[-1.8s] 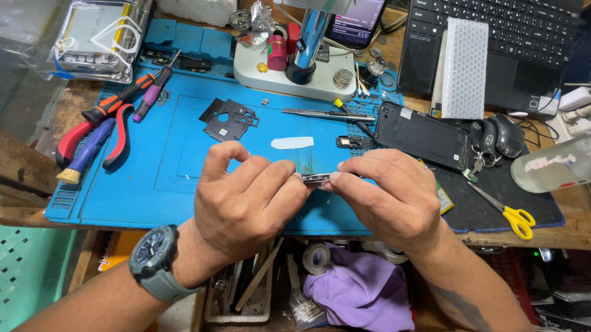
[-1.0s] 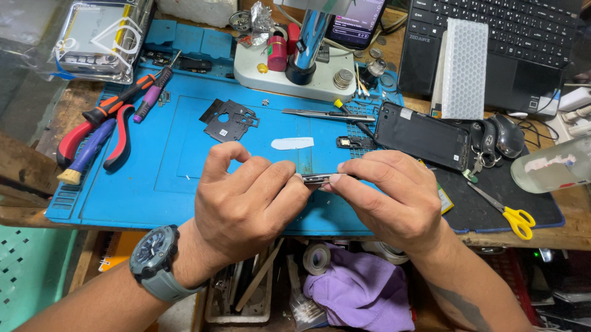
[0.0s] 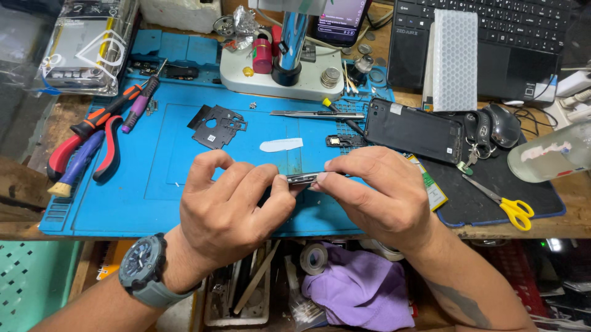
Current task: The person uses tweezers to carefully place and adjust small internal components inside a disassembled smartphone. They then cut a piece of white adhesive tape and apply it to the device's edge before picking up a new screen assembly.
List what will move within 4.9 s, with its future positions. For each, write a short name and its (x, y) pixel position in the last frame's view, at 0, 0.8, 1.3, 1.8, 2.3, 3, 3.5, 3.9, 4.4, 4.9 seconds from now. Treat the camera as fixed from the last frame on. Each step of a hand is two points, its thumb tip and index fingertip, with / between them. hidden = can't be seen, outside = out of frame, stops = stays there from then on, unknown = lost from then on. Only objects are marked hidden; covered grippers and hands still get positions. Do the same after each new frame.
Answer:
disassembled smartphone chassis: (282, 182) (288, 156) (287, 156) (274, 156) (276, 160) (281, 183) (279, 183) stops
curved metal tweezers: (323, 176) (341, 203) (318, 210) (317, 212) (321, 212) (339, 166) (327, 170) (327, 169) (328, 169) (339, 166)
left hand: (285, 186)/(279, 185) (303, 166)/(277, 164) (310, 164)/(277, 157) (293, 164)/(259, 156) (295, 168)/(271, 157) (296, 192)/(283, 170) (299, 192)/(273, 188) (302, 191)/(279, 187) (302, 190)/(287, 180) (283, 190)/(291, 184)
right hand: (320, 184)/(323, 176) (357, 210)/(342, 203) (331, 217)/(322, 206) (328, 217)/(320, 206) (331, 219)/(323, 208) (340, 172)/(346, 160) (326, 174)/(333, 162) (327, 170)/(332, 162) (327, 170)/(332, 160) (329, 171)/(335, 153)

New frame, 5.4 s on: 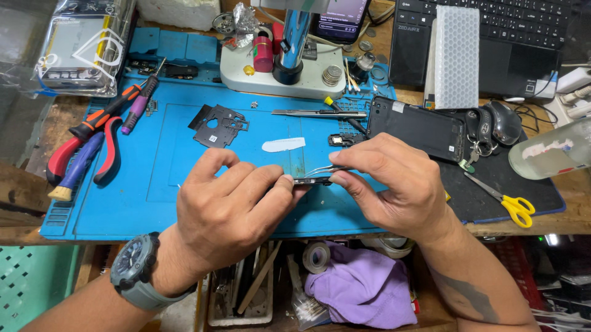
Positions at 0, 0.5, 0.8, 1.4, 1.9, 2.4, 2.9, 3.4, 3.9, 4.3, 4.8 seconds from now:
disassembled smartphone chassis: (282, 182) (276, 188) (277, 189) (277, 189) (277, 188) (278, 187) (278, 187) (279, 187) (267, 168) stops
curved metal tweezers: (340, 168) (345, 184) (345, 185) (344, 186) (344, 187) (345, 188) (345, 187) (345, 187) (343, 202) (326, 206) (327, 206)
left hand: (300, 193)/(285, 184) (298, 200)/(285, 193) (299, 199)/(285, 196) (299, 199)/(286, 195) (300, 199)/(286, 196) (298, 200)/(286, 194) (300, 199)/(287, 194) (301, 199)/(288, 193) (283, 175)/(258, 182) stops
right hand: (333, 175)/(338, 158) (343, 188)/(334, 185) (344, 191)/(333, 187) (343, 192)/(333, 188) (344, 192)/(333, 188) (343, 195)/(333, 190) (344, 195)/(333, 191) (344, 198)/(333, 190) (346, 202)/(347, 194) (332, 211)/(330, 201) (337, 210)/(330, 201)

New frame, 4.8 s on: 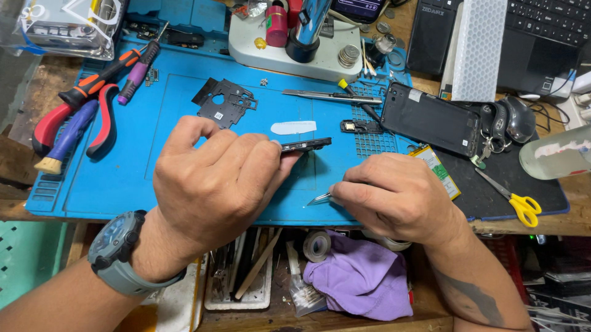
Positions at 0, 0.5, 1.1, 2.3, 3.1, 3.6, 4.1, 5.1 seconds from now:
disassembled smartphone chassis: (277, 148) (276, 148) (277, 149) (277, 149) (277, 149) (284, 162) (289, 167) (288, 166)
curved metal tweezers: (332, 195) (331, 197) (331, 196) (331, 198) (331, 196) (352, 177) (352, 165) (346, 165)
left hand: (294, 157)/(263, 166) (294, 157)/(262, 167) (294, 158)/(264, 165) (294, 158)/(262, 168) (295, 159)/(263, 167) (298, 168)/(277, 163) (303, 181)/(285, 169) (304, 180)/(286, 168)
right hand: (342, 199)/(337, 190) (336, 203)/(335, 191) (340, 202)/(335, 192) (338, 204)/(335, 192) (340, 203)/(337, 192) (349, 177)/(358, 171) (349, 164)/(363, 159) (346, 167)/(356, 161)

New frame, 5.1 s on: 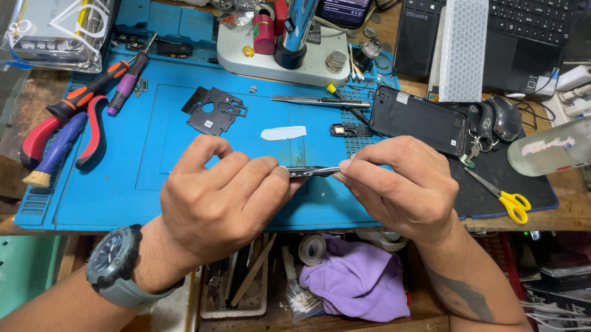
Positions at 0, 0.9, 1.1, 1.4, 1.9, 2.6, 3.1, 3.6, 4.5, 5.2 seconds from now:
disassembled smartphone chassis: (280, 172) (281, 172) (281, 172) (281, 172) (282, 172) (272, 165) (255, 153) (241, 149) (228, 160) (209, 163)
curved metal tweezers: (337, 169) (338, 172) (338, 172) (338, 171) (339, 171) (391, 132) (368, 151) (377, 144) stops
purple cloth: (355, 278) (355, 278) (355, 278) (355, 278) (355, 278) (355, 278) (355, 278) (355, 278) (355, 278) (381, 296)
wooden drawer: (261, 284) (261, 284) (261, 284) (261, 284) (261, 284) (261, 284) (261, 284) (261, 284) (246, 279) (241, 279)
left hand: (296, 185)/(278, 173) (298, 187)/(279, 176) (297, 187)/(279, 175) (298, 187)/(279, 176) (299, 186)/(280, 175) (289, 175)/(267, 166) (282, 162)/(252, 155) (274, 156)/(247, 135) (277, 187)/(260, 141) (335, 326)/(345, 299)
right hand: (337, 171)/(346, 164) (337, 173)/(345, 168) (338, 173)/(346, 168) (338, 172)/(347, 168) (340, 173)/(346, 168) (387, 140)/(394, 125) (360, 166)/(360, 146) (406, 164)/(424, 136) (369, 299)/(365, 250) (393, 256)/(399, 239)

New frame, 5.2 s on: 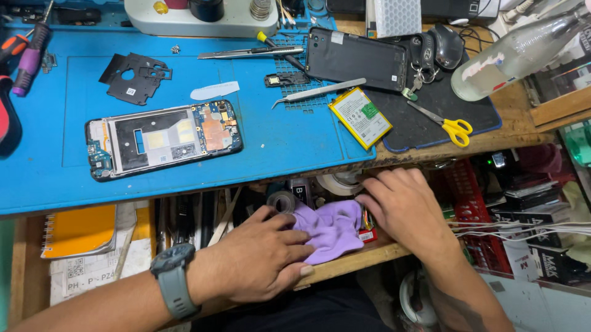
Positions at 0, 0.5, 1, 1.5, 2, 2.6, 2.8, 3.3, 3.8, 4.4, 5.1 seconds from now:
cream masking tape roll: hidden hidden hidden hidden (331, 195) (337, 224) (334, 227) (328, 226) (288, 232) (276, 232) (296, 223)
white tape roll: (342, 181) (342, 181) (342, 181) (354, 187) (353, 189) (355, 209) (350, 213) (363, 193) (331, 183) (336, 180) (343, 179)
purple cloth: (328, 230) (326, 236) (290, 231) stops
left hand: (310, 270)/(318, 246) (337, 192)/(321, 201) (345, 179)/(335, 193) (336, 183)/(333, 203) (330, 187)/(328, 199) (325, 205)/(323, 190) (328, 216)/(325, 200) (318, 220)/(315, 203) (284, 256)/(287, 228) (283, 280)/(276, 259) (305, 290)/(255, 250)
right hand: (361, 201)/(364, 184) (357, 195)/(367, 193) (362, 200)/(365, 193) (358, 205)/(363, 185) (354, 212)/(357, 185) (348, 240)/(356, 199) (353, 242)/(354, 201) (364, 218)/(368, 191) (356, 192)/(358, 191) (346, 194)/(352, 181) (333, 247)/(312, 219)

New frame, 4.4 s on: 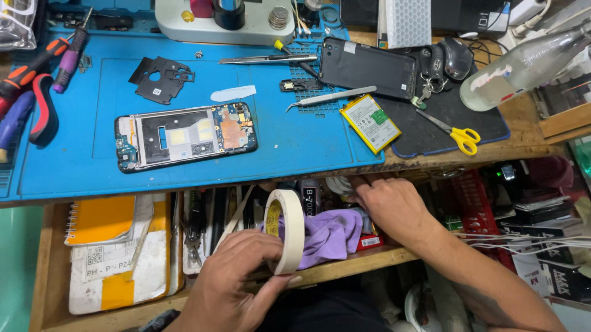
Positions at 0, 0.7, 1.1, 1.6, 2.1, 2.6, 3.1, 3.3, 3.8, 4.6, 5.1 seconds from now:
cream masking tape roll: (284, 231) (304, 223) (296, 279) (276, 246) (272, 243) (271, 242) (274, 243) (274, 242) (272, 240) (278, 241) (293, 252)
left hand: (289, 280)/(283, 258) (311, 289)/(265, 246) (289, 322)/(280, 215) (301, 275)/(278, 241) (299, 261)/(276, 241) (297, 262)/(276, 237) (302, 268)/(276, 235) (299, 267)/(274, 233) (298, 267)/(276, 222) (307, 276)/(293, 219) (302, 281)/(284, 216)
right hand: (353, 199)/(360, 187) (339, 249)/(319, 220) (314, 259)/(283, 232) (312, 269)/(318, 248) (309, 266)/(317, 250) (309, 259)/(313, 247) (313, 253)/(315, 250) (308, 257)/(315, 247) (319, 254)/(315, 230) (312, 249)/(315, 233) (310, 247)/(315, 239)

